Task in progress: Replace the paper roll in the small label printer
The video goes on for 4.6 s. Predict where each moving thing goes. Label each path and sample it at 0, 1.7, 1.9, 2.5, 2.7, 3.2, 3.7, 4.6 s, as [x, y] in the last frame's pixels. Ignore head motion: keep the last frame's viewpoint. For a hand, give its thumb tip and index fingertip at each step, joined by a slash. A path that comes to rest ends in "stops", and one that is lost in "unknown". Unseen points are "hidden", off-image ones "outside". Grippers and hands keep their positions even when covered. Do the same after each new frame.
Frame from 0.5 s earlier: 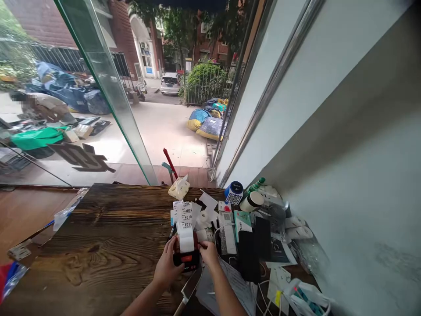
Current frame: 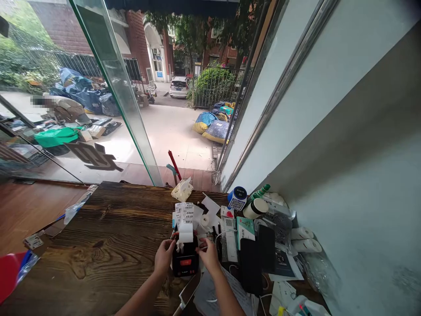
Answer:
strip of printed labels: [185, 221] [188, 220] [187, 222] [185, 222] [185, 224] [186, 245] stops
curled blank end of old label paper: hidden [183, 242] [181, 246] [177, 255] [167, 270] [158, 275] [158, 277] [156, 280]
left hand: [175, 240]/[174, 240] [182, 227]/[184, 230] [180, 233]/[180, 236] [181, 235]/[181, 236] [178, 237]/[181, 239] [177, 243]/[169, 254] [180, 238]/[172, 251] [177, 237]/[167, 250]

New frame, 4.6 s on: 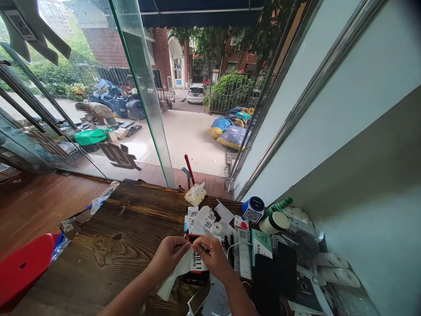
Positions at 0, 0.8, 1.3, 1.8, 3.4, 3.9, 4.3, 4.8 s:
strip of printed labels: [199, 255] [197, 256] [198, 260] [234, 243] [195, 220] [174, 224] [160, 227] [139, 230]
curled blank end of old label paper: [168, 283] [166, 280] [168, 282] [139, 251] hidden [165, 237] stops
full white paper roll: [218, 230] [218, 230] [218, 230] hidden hidden [216, 227] [216, 229] [205, 255]
left hand: [191, 242]/[180, 254] [189, 243]/[176, 254] [194, 247]/[182, 259] [155, 221]/[155, 231] [187, 211]/[189, 215] unknown
right hand: [193, 242]/[193, 253] [192, 242]/[191, 252] [193, 248]/[192, 260] [234, 227]/[229, 231] [200, 227]/[198, 230] [207, 223]/[210, 213] [215, 224]/[216, 223] [208, 250]/[205, 247]

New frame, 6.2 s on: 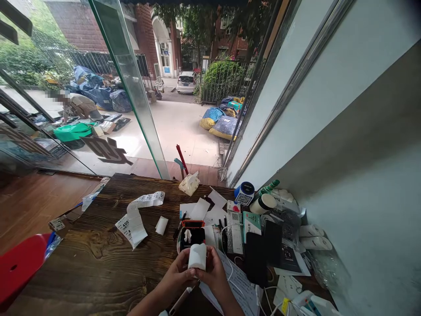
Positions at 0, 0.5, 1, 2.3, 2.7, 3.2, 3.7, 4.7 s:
full white paper roll: [197, 258] [201, 282] [204, 251] [193, 233] [194, 235] stops
left hand: [193, 270]/[195, 252] [196, 282]/[204, 272] [202, 258]/[204, 244] [183, 235]/[185, 237] [183, 238]/[189, 231] [186, 236]/[193, 235] [191, 241]/[199, 233] [188, 241]/[195, 238]
right hand: [195, 270]/[202, 250] [208, 256]/[204, 255] [208, 243]/[206, 241] [192, 237]/[192, 229] [194, 237]/[193, 234] [198, 246]/[198, 248] stops

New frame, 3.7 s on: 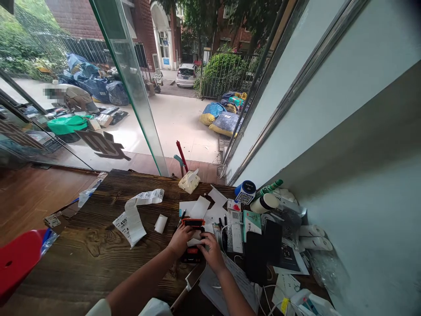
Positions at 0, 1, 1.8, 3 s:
left hand: [190, 239]/[198, 231] [188, 240]/[195, 237] [181, 248]/[189, 241] [143, 275]/[147, 264]
right hand: [197, 243]/[198, 245] [197, 242]/[200, 245] [201, 244]/[200, 233] outside/[182, 307]

